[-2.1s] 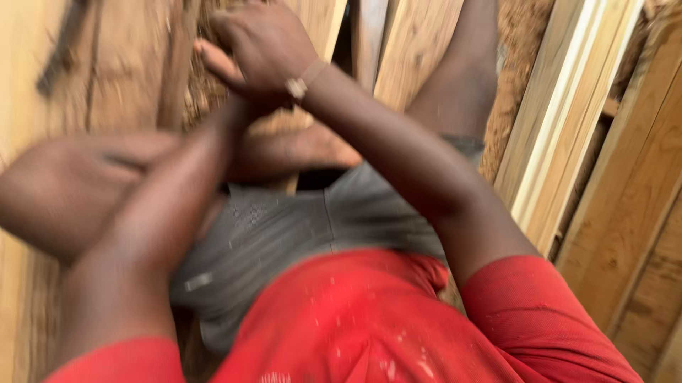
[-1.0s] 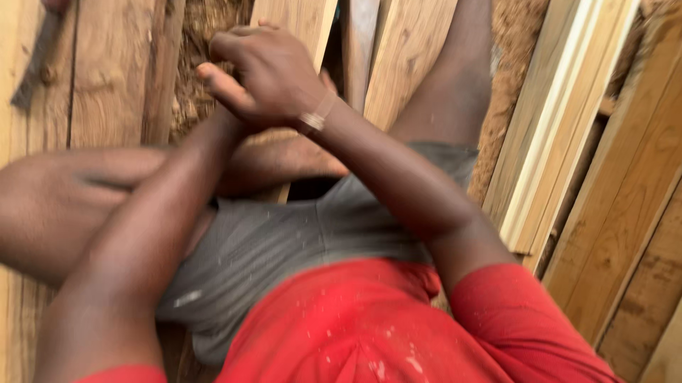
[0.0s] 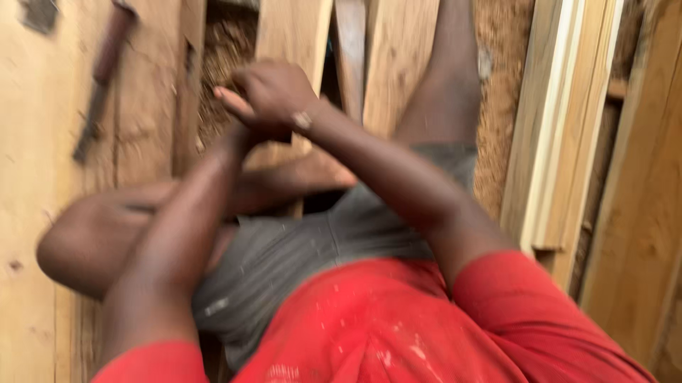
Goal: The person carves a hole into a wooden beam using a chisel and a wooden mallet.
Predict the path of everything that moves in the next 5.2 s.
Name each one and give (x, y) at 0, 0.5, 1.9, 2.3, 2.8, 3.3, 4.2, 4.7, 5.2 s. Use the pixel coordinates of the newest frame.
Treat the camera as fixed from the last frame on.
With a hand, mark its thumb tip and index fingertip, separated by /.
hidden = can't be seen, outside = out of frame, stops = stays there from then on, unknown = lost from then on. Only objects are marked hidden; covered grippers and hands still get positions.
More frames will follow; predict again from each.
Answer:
left hand: (292, 114)/(292, 88) (296, 107)/(293, 75) (300, 124)/(298, 98) (298, 138)/(299, 119) (237, 76)/(224, 88) (231, 62)/(219, 74) (296, 104)/(291, 117) (298, 114)/(292, 121) (290, 109)/(283, 109)
right hand: (215, 92)/(242, 91) (211, 93)/(235, 89) (209, 126)/(227, 110) (218, 140)/(235, 122) (293, 67)/(301, 39) (277, 181)/(254, 168) unknown

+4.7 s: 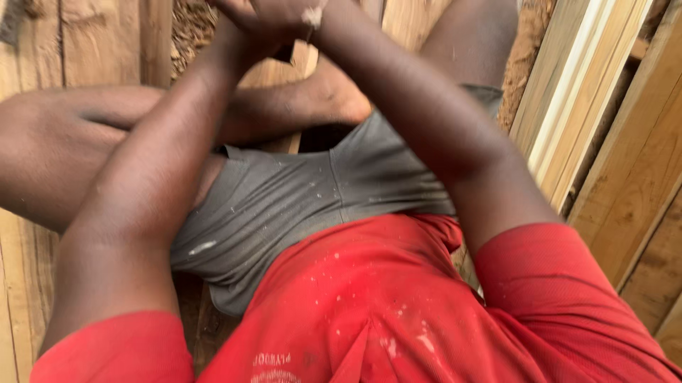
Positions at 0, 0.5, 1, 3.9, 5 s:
left hand: (319, 19)/(309, 26) (310, 8)/(301, 7) outside (337, 15)/(333, 3) (343, 5)/outside

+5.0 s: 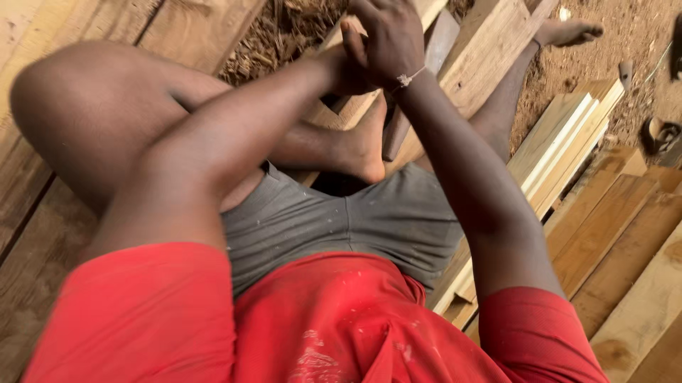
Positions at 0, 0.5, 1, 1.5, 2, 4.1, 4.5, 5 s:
chisel with round metal-ringed wooden handle: hidden (414, 38) (370, 22) (364, 48) (352, 57) (352, 100) (376, 48) hidden
left hand: (399, 80)/(400, 68) (420, 59)/(415, 41) (378, 41)/(371, 16) (379, 53)/(364, 39) (377, 67)/(363, 62) (375, 97)/(370, 67) (416, 66)/(385, 65) (389, 80)/(364, 86)
right hand: (344, 18)/(352, 8) (408, 48)/(409, 38) (363, 112)/(373, 89) (366, 114)/(384, 82) (348, 161)/(348, 152) (403, 62)/(394, 58) (497, 69)/(474, 69) (363, 76)/(355, 50)

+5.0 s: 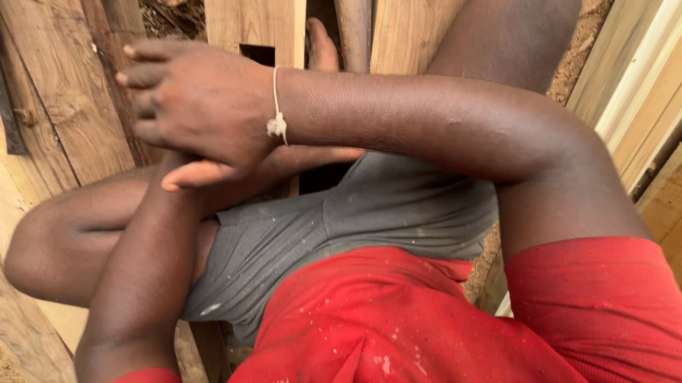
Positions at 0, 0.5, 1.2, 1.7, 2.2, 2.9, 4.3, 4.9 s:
chisel with round metal-ringed wooden handle: hidden hidden hidden (244, 78) (248, 69) (202, 80) hidden hidden
left hand: (247, 93)/(245, 100) (185, 87)/(221, 100) (235, 95)/(248, 91) (280, 71)/(269, 71) (286, 50)/(270, 68) (245, 80)/(226, 82) (259, 87)/(247, 83) (247, 91)/(238, 87)
right hand: (159, 193)/(161, 128) (201, 184)/(202, 128) (195, 143)/(191, 114) (207, 18)/(187, 23) (242, 6)/(234, 19) (198, 31)/(185, 24) (132, 175)/(122, 118) (160, 166)/(161, 124)

